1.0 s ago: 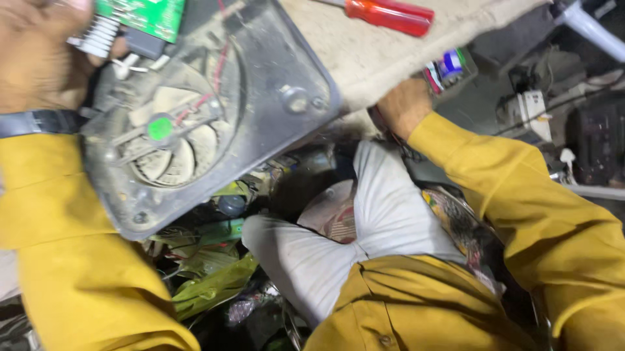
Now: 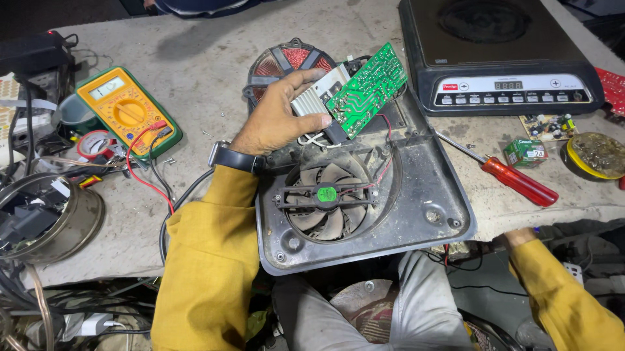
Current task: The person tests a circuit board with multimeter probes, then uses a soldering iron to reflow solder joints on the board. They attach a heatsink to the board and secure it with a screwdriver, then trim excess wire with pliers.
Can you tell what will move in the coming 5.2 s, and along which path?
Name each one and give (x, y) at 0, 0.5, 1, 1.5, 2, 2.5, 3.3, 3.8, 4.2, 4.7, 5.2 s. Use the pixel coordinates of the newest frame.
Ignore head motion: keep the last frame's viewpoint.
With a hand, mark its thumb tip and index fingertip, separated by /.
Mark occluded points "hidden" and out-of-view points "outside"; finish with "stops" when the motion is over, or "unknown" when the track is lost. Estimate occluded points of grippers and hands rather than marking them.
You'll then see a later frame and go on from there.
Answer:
green circuit board with heatsink: (355, 96) (359, 96) (373, 96) (383, 97) (386, 97) (383, 95) (385, 94) (384, 96) (384, 96) (384, 96) (375, 95)
red-handled needle-nose pliers: hidden (517, 252) (539, 257) (430, 153) (426, 156) (411, 155) (412, 156) (409, 165) (406, 160) (409, 165) (451, 162)
left hand: (328, 123)/(325, 75) (333, 124)/(331, 70) (352, 136)/(352, 60) (372, 149)/(370, 90) (374, 149)/(375, 93) (354, 129)/(363, 81) (354, 128)/(363, 83) (353, 130)/(360, 83) (354, 126)/(362, 81) (352, 129)/(360, 82) (351, 129)/(346, 71)
right hand: (457, 189)/(469, 178) (505, 252)/(514, 257) (557, 297)/(527, 271) (429, 168)/(431, 177) (424, 168)/(430, 179) (403, 168)/(423, 187) (408, 173)/(423, 183) (405, 184)/(416, 188) (405, 179)/(408, 187) (406, 181)/(413, 189) (461, 175)/(457, 185)

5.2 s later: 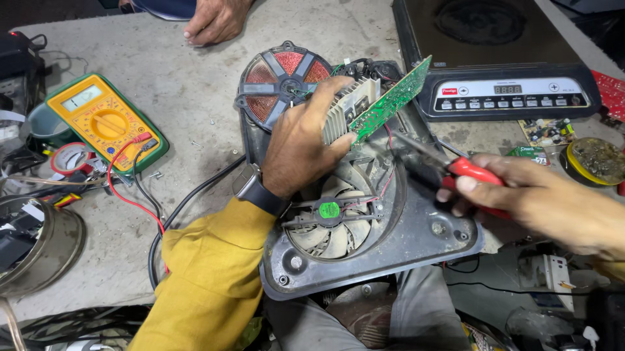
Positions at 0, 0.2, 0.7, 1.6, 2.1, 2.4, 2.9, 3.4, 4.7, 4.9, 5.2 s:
green circuit board with heatsink: (376, 103) (371, 100) (373, 102) (377, 100) (371, 101) (375, 102) (374, 104) (376, 103) (380, 98) (375, 99) (355, 99)
red-handled needle-nose pliers: (451, 169) (518, 160) (423, 163) (409, 160) (459, 166) (414, 152) (413, 152) (413, 153) (401, 162) (395, 161) (441, 163)
left hand: (351, 138)/(345, 78) (348, 126)/(340, 78) (345, 124)/(339, 86) (346, 117)/(341, 76) (342, 123)/(336, 83) (346, 129)/(344, 86) (349, 128)/(348, 85) (351, 130)/(351, 85) (353, 123)/(344, 95) (345, 120)/(335, 93) (324, 111)/(321, 95)
right hand: (463, 183)/(457, 191) (515, 176)/(509, 179) (424, 178)/(428, 197) (409, 191)/(425, 198) (471, 185)/(461, 190) (413, 169)/(422, 179) (409, 166)/(413, 177) (417, 168)/(420, 176) (399, 180)/(406, 186) (392, 179)/(400, 185) (451, 177)/(442, 182)

